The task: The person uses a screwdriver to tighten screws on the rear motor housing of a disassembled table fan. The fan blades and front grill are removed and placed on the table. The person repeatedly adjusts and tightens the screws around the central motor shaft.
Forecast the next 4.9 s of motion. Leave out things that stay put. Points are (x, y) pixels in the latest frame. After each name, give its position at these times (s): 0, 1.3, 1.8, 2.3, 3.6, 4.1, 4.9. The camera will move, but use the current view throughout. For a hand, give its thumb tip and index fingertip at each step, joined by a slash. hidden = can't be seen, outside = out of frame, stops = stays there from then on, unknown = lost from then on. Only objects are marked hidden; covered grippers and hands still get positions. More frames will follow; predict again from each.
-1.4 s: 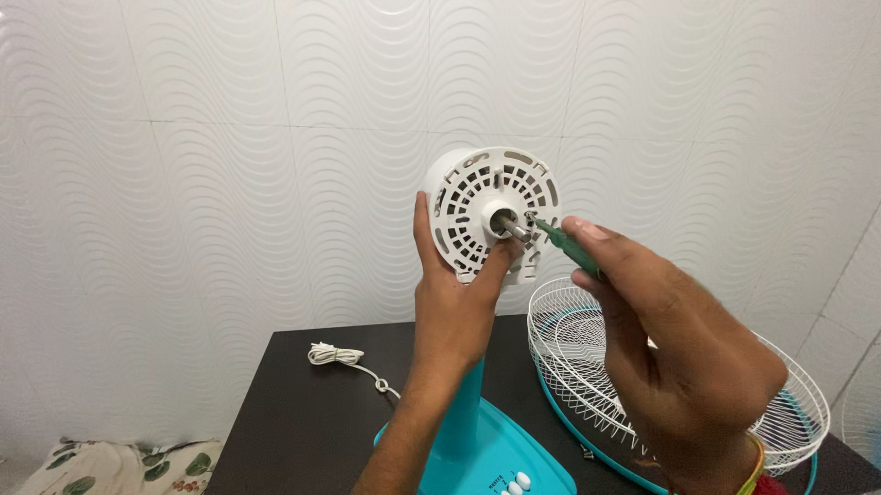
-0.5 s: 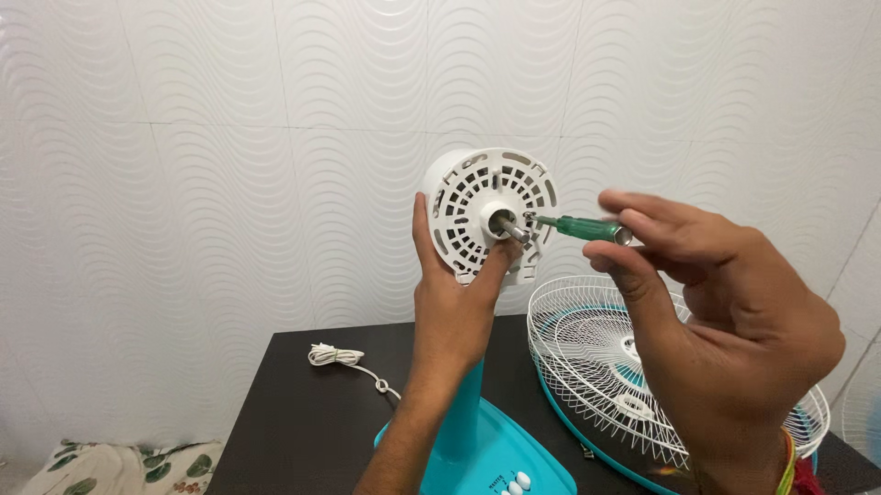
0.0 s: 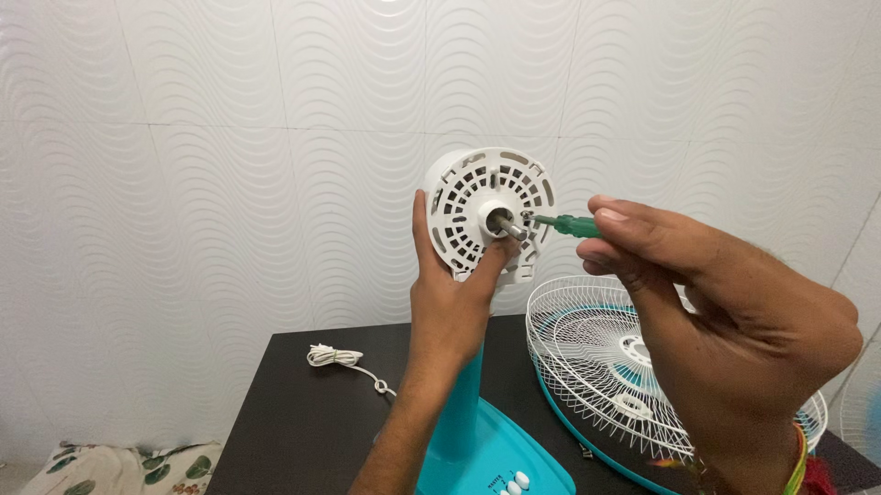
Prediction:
green-handled screwdriver: (574, 226) (574, 232) (581, 230) (588, 228) (589, 225) (593, 222) (602, 224)
left hand: (506, 242)/(418, 199) (437, 249)/(425, 215) (439, 253)/(426, 207) stops
right hand: (612, 237)/(617, 212) (603, 248)/(610, 219) (628, 245)/(618, 205) (616, 239)/(625, 199) (631, 242)/(625, 200) (617, 241)/(616, 195) (612, 243)/(628, 193)

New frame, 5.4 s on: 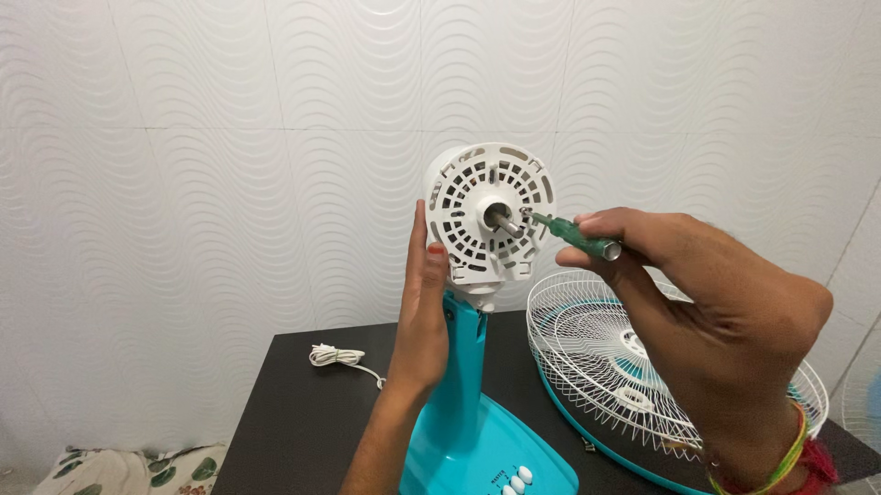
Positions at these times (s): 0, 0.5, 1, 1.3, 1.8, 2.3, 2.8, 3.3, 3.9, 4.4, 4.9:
green-handled screwdriver: (578, 238) (588, 218) (591, 224) (584, 219) (583, 236) (585, 224) (590, 214) (587, 219) (583, 218) (572, 233) (587, 221)
left hand: (430, 256)/(420, 210) (431, 256)/(421, 208) (432, 259)/(419, 208) (430, 258)/(421, 206) (429, 258)/(419, 208) (431, 258)/(421, 207) (476, 268)/(414, 214) stops
right hand: (586, 245)/(596, 206) (596, 234)/(602, 185) (597, 235)/(627, 192) (595, 239)/(619, 185) (581, 246)/(603, 210) (599, 243)/(602, 198) (592, 221)/(618, 187) (615, 237)/(610, 188) (590, 229)/(598, 184) (583, 234)/(597, 205) (591, 239)/(602, 190)

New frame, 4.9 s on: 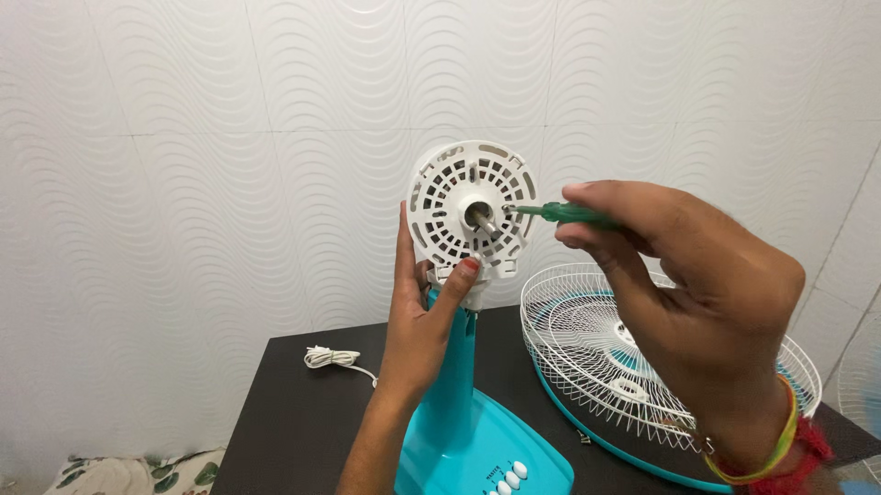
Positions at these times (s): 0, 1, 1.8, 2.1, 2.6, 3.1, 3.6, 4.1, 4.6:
green-handled screwdriver: (564, 213) (566, 209) (554, 225) (568, 211) (565, 216) (601, 209) (707, 287) (638, 435) (604, 428)
left hand: (468, 264)/(401, 207) (468, 263)/(402, 206) (469, 262)/(404, 203) (468, 266)/(405, 210) (472, 265)/(404, 206) (482, 272)/(400, 204) (447, 320)/(416, 295) (563, 410)/(560, 404) (568, 416)/(563, 415)
right hand: (570, 232)/(577, 182) (566, 222)/(591, 168) (555, 230)/(577, 191) (558, 223)/(583, 162) (572, 222)/(581, 187) (623, 196)/(643, 164) (733, 236)/(725, 221) (606, 424)/(612, 422) (585, 428)/(587, 431)

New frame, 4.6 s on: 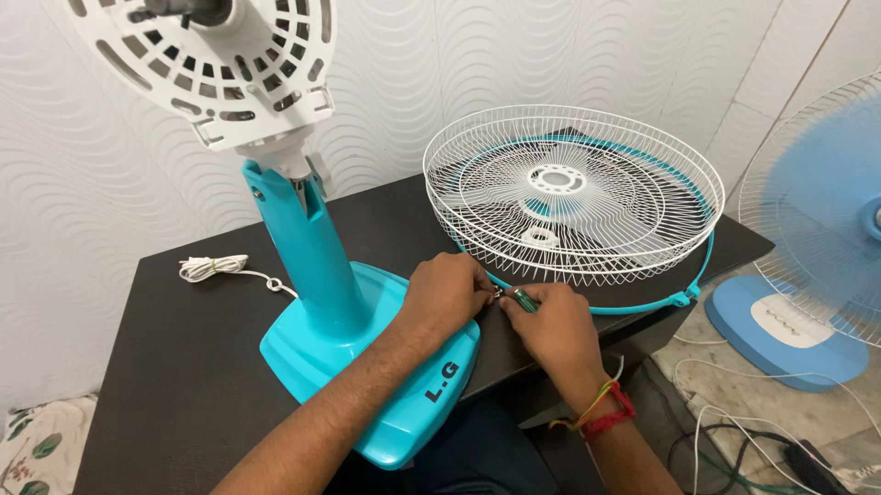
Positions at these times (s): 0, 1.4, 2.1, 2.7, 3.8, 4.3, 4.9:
green-handled screwdriver: (524, 300) (434, 244) (328, 194) outside outside outside outside
small metal screw: (497, 293) (316, 204) (201, 160) outside outside outside outside
left hand: (488, 295)/(483, 295) (287, 218)/(292, 187) (201, 186)/(163, 149) outside (199, 13)/outside (192, 0)/outside (197, 9)/outside
right hand: (504, 304)/(509, 306) (342, 229)/(338, 188) (234, 190)/(224, 151) outside outside outside outside

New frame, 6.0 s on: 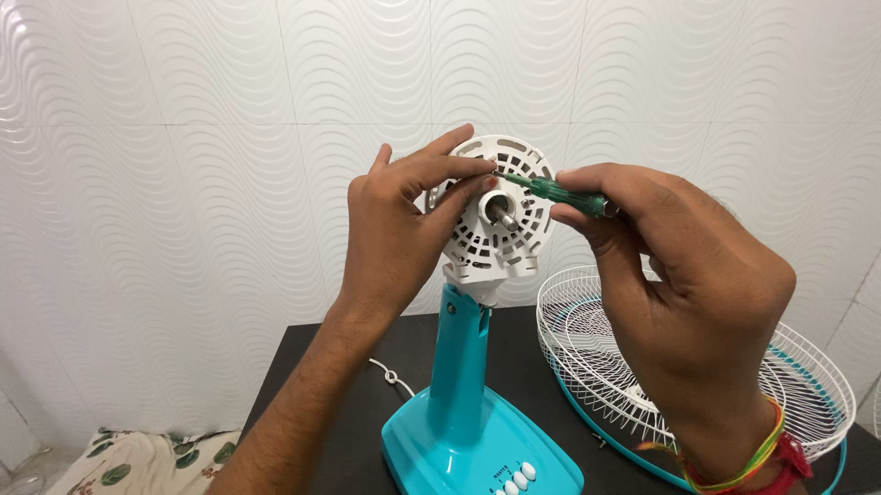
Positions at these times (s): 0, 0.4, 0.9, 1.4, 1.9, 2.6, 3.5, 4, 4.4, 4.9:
green-handled screwdriver: (562, 194) (559, 197) (561, 186) (553, 175) (535, 177) (559, 176) (540, 181) (543, 174) (537, 178) (539, 187)
right hand: (572, 205)/(574, 171) (566, 208)/(571, 176) (565, 194)/(572, 163) (535, 184)/(566, 135) (545, 188)/(557, 147) (542, 171)/(587, 151) (552, 188)/(577, 157) (565, 180)/(590, 152) (556, 187)/(583, 161) (565, 199)/(586, 168)

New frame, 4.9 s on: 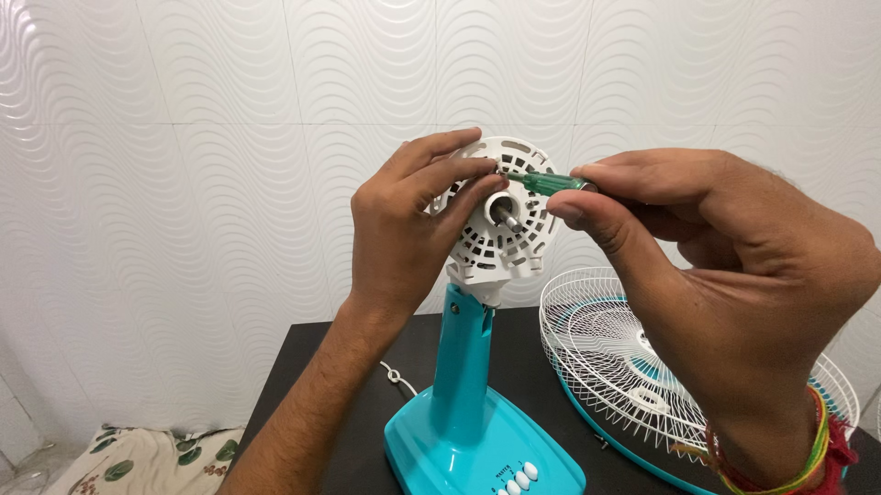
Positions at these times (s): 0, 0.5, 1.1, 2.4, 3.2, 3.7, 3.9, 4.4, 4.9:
green-handled screwdriver: (549, 183) (551, 189) (608, 171) (576, 169) (567, 186) (564, 191) (561, 184) (567, 162) (568, 153)
left hand: (499, 185)/(489, 165) (498, 189)/(486, 166) (499, 184)/(491, 168) (499, 192)/(494, 173) (494, 190)/(494, 171) (425, 162)/(430, 129) (412, 191)/(416, 159) (415, 201)/(483, 222) (420, 206)/(457, 215)
right hand: (575, 195)/(596, 164) (579, 201)/(598, 167) (668, 140)/(684, 115) (622, 174)/(638, 147) (513, 192)/(512, 170) (509, 197)/(509, 173) (507, 196)/(510, 175) (511, 189)/(519, 174) (512, 182)/(523, 170)

